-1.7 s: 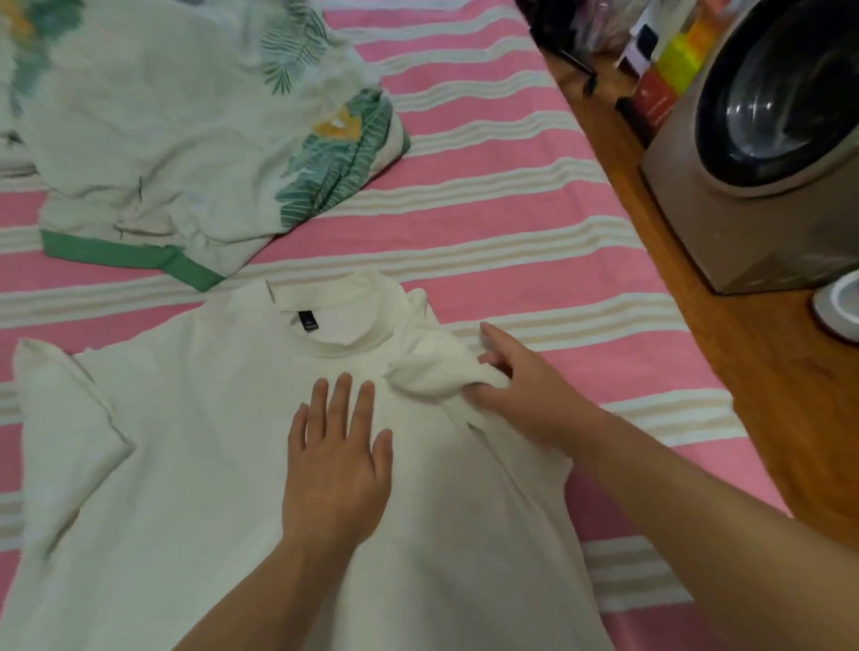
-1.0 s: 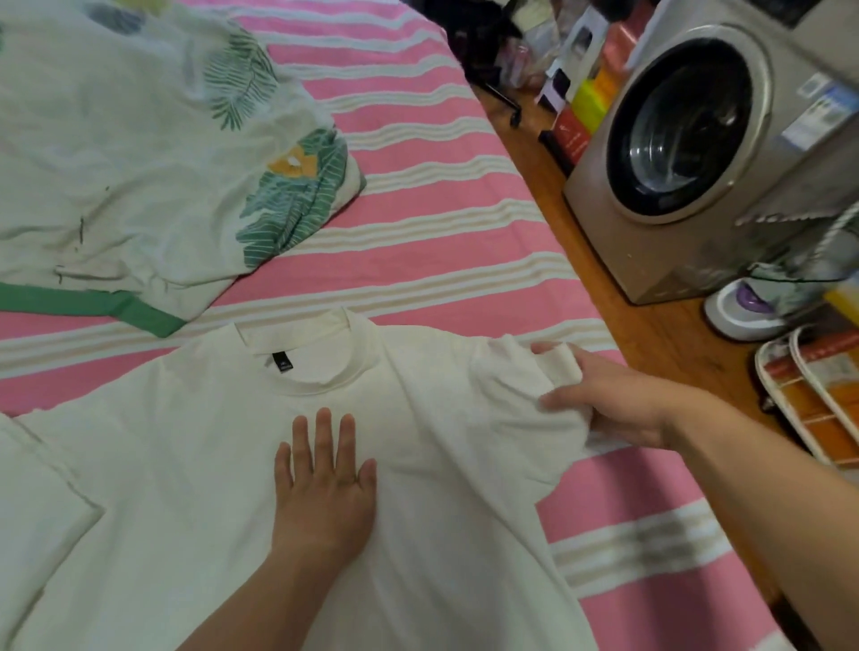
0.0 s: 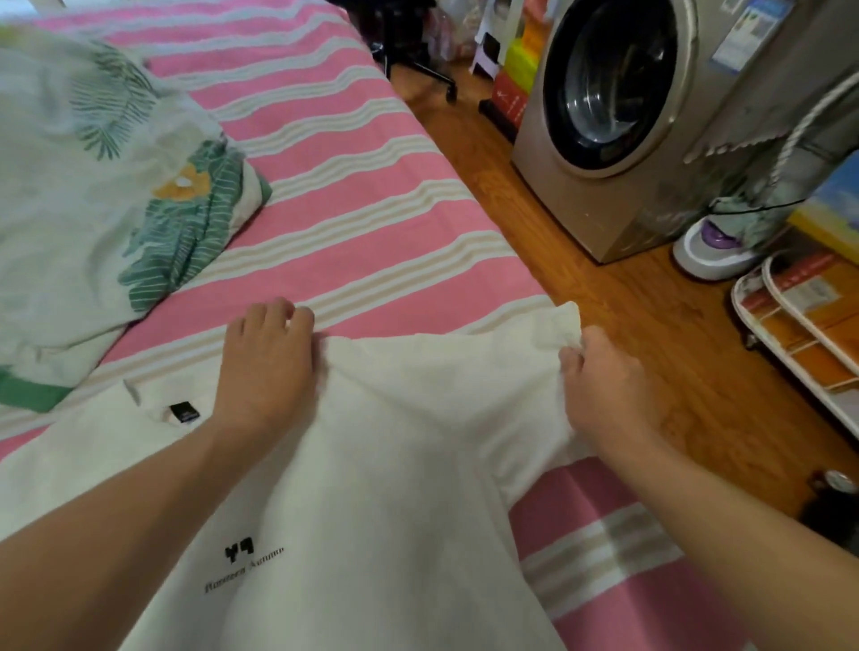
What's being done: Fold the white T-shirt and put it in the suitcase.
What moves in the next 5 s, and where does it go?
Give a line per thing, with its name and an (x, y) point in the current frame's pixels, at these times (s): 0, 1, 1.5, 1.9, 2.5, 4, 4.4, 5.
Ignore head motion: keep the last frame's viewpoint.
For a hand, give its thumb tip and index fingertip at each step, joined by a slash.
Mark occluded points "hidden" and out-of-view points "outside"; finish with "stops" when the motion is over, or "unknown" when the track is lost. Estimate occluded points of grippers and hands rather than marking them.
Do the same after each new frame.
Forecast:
white T-shirt: (349, 523) (323, 556) (282, 570) (277, 588) outside (272, 635) outside outside
left hand: (306, 341)/(297, 335) (251, 423)/(235, 417) (109, 419)/(97, 435) (31, 452)/(17, 406) outside (40, 450)/(1, 423) outside outside
right hand: (568, 346)/(579, 357) (380, 385)/(388, 338) (388, 354)/(395, 330) (402, 341)/(410, 334) (122, 486)/(133, 426) (234, 362)/(246, 326) outside outside

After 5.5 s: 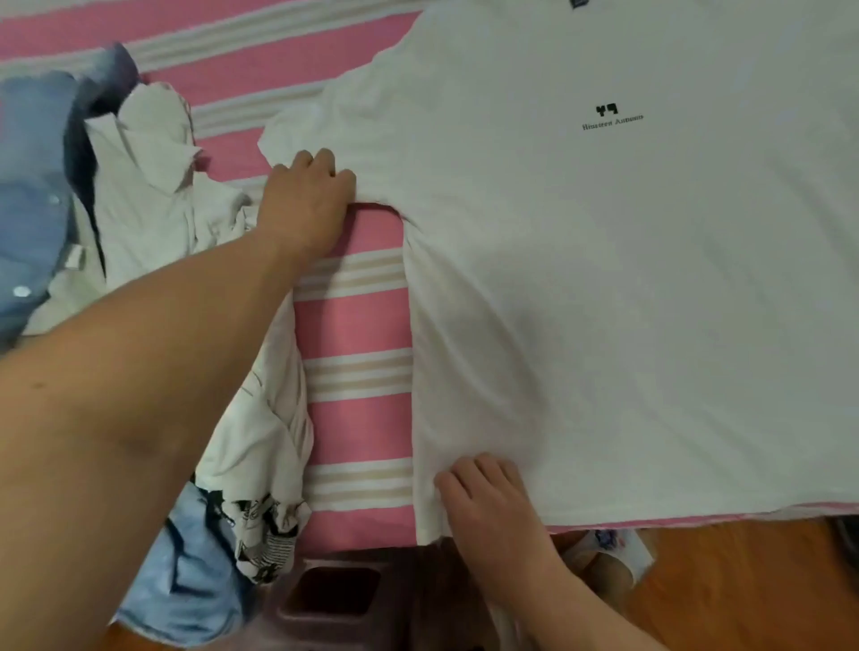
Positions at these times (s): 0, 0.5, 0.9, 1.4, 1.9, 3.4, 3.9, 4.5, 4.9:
white T-shirt: (624, 255) (620, 247) (619, 258) (595, 241) (578, 256) (594, 256) (606, 261) (601, 252) (580, 257)
left hand: (323, 202)/(328, 186) (358, 171)/(348, 176) (376, 183)/(377, 186) (440, 300)/(431, 290) (493, 544)/(511, 508) (472, 544)/(465, 532) (392, 513)/(393, 533) (453, 580)/(455, 599) (751, 174)/(740, 129)
right hand: (462, 514)/(446, 492) (418, 529)/(440, 508) (430, 550)/(434, 544) (488, 505)/(475, 481) outside outside outside outside outside

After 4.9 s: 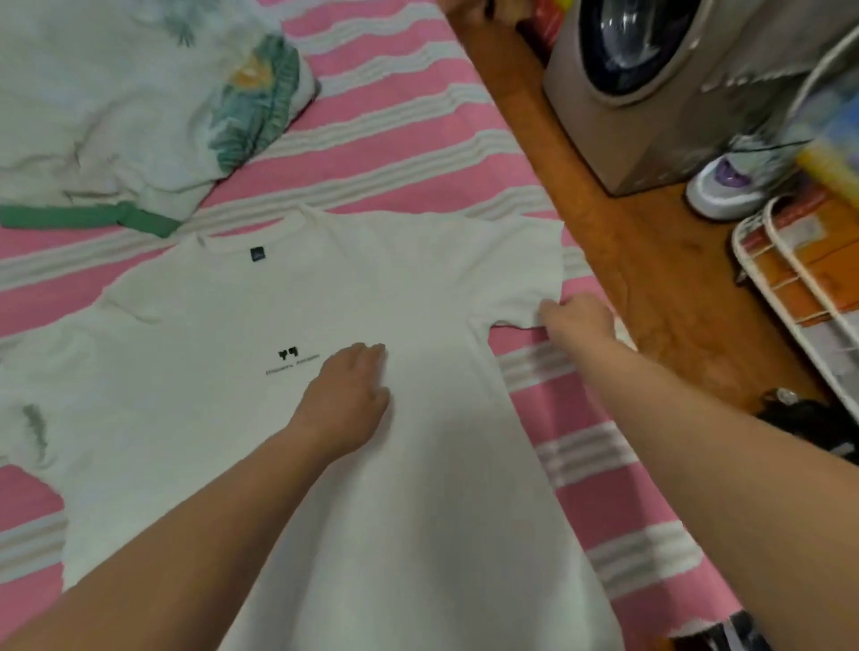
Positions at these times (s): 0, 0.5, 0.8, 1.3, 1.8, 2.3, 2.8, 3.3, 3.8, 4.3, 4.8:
white T-shirt: (342, 430) (370, 390) (351, 369) (304, 419) (291, 461) (234, 456) (244, 447) (274, 462) (431, 438) (394, 435) (381, 369)
left hand: (385, 385)/(380, 343) (418, 369)/(416, 317) (391, 306)/(394, 300) (321, 314)/(330, 311) (302, 286)/(292, 243) (181, 324)/(169, 248) (181, 333)/(189, 297) (350, 282)/(357, 279) (442, 241)/(441, 216) (316, 289)/(289, 287) (317, 279)/(299, 280)
right hand: (545, 302)/(557, 312) (560, 287)/(553, 295) (520, 276)/(523, 272) (482, 425)/(496, 402) outside outside (453, 624)/(472, 613) (435, 650)/outside (628, 547)/(631, 553) (455, 407)/(456, 372) (434, 260)/(412, 234)

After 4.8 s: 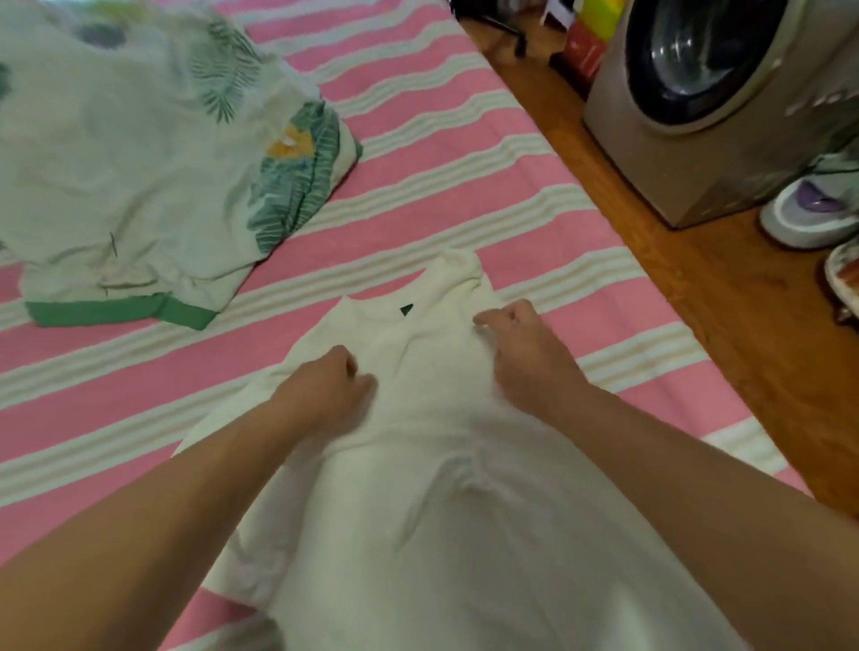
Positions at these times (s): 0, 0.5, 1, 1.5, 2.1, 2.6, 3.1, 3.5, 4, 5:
white T-shirt: (450, 490) (425, 457) (439, 523) (466, 546) (459, 507) (454, 476) (446, 512) (478, 561) (516, 615) (497, 586)
left hand: (368, 375)/(346, 375) (357, 374)/(344, 385) (339, 406)/(315, 413) (319, 416)/(311, 394) (459, 312)/(455, 310) (469, 260)/(453, 266) (513, 418)/(505, 375) (513, 469)/(519, 425) (495, 519)/(490, 511) (209, 584)/(155, 529)
right hand: (508, 351)/(478, 318) (469, 257)/(463, 244) (406, 522)/(401, 490) (395, 558)/(379, 528) (536, 417)/(545, 414) (551, 421)/(559, 397) (548, 418)/(557, 395) outside outside outside

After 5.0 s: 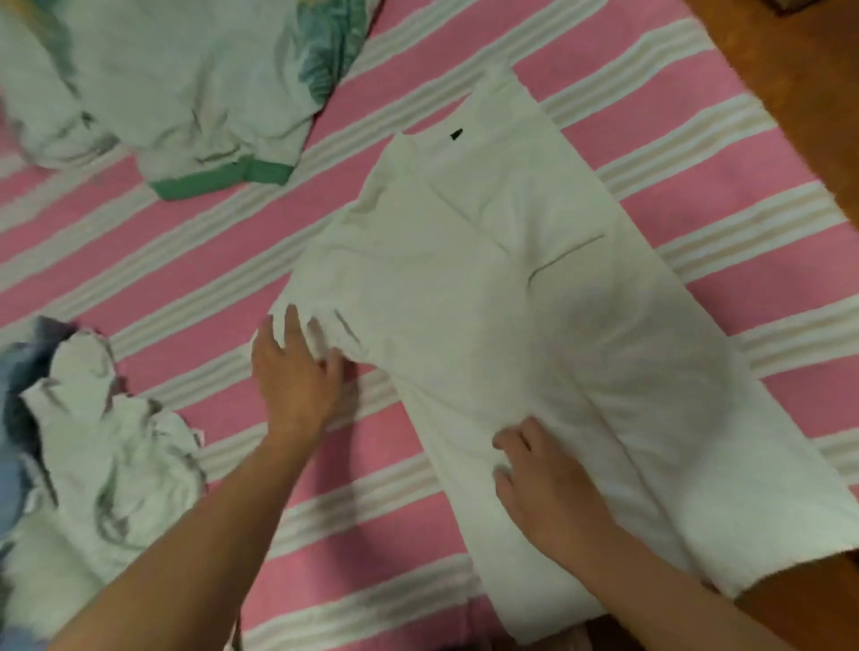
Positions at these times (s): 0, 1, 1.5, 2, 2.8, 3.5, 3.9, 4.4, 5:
white T-shirt: (550, 349) (510, 345) (515, 357) (488, 341) (476, 339) (479, 343) (512, 345) (575, 335) (647, 346)
left hand: (337, 347)/(293, 317) (240, 347)/(236, 338) (330, 402)/(320, 411) (248, 348)/(240, 335) (251, 357)/(259, 335) (249, 362)/(251, 351) (292, 354)/(290, 356) (324, 178)/(322, 178) (549, 98)/(556, 95)
right hand: (497, 477)/(496, 453) (530, 618)/(507, 541) (462, 545)/(461, 495) (335, 388)/(336, 388) (324, 417)/(336, 413) (349, 441)/(333, 427) (456, 553)/(469, 541) (619, 527)/(617, 518) (801, 520)/(785, 508)

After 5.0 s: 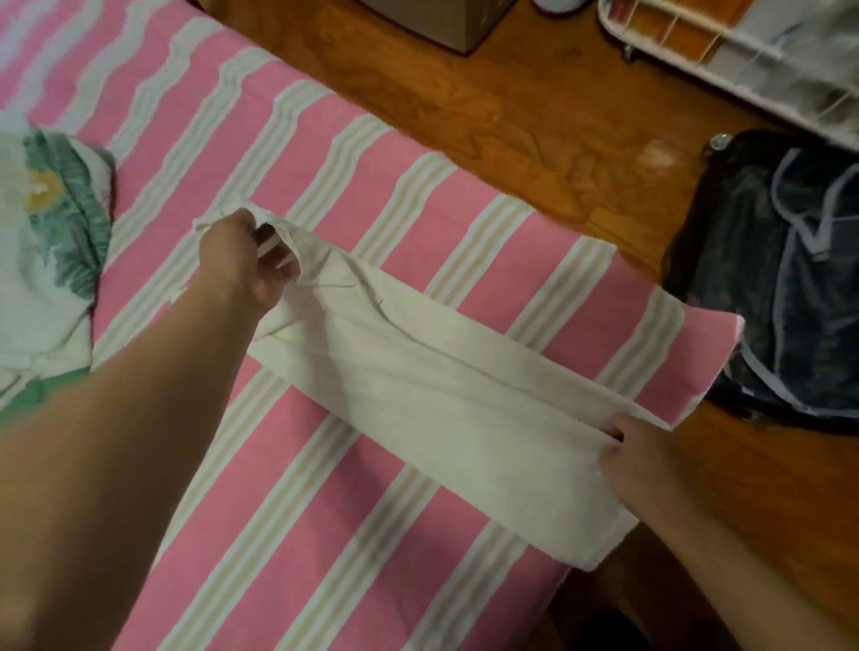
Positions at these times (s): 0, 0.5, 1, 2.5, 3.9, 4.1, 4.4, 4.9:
white T-shirt: (436, 383) (448, 373) (440, 366) (337, 288) (315, 308) (330, 318) (356, 326) (351, 318)
left hand: (259, 233)/(258, 234) (294, 199)/(301, 196) (432, 336)/(413, 302) (265, 263)/(233, 253) (204, 260)/(226, 258) (212, 288)/(258, 283) (253, 296)/(249, 299) (246, 285)/(241, 290)
right hand: (612, 448)/(596, 446) (651, 428)/(636, 418) (542, 440)/(534, 395) (337, 170)/(355, 142) (229, 188)/(237, 165) (249, 264)/(260, 236) (384, 295)/(374, 304) (287, 204)/(275, 187)

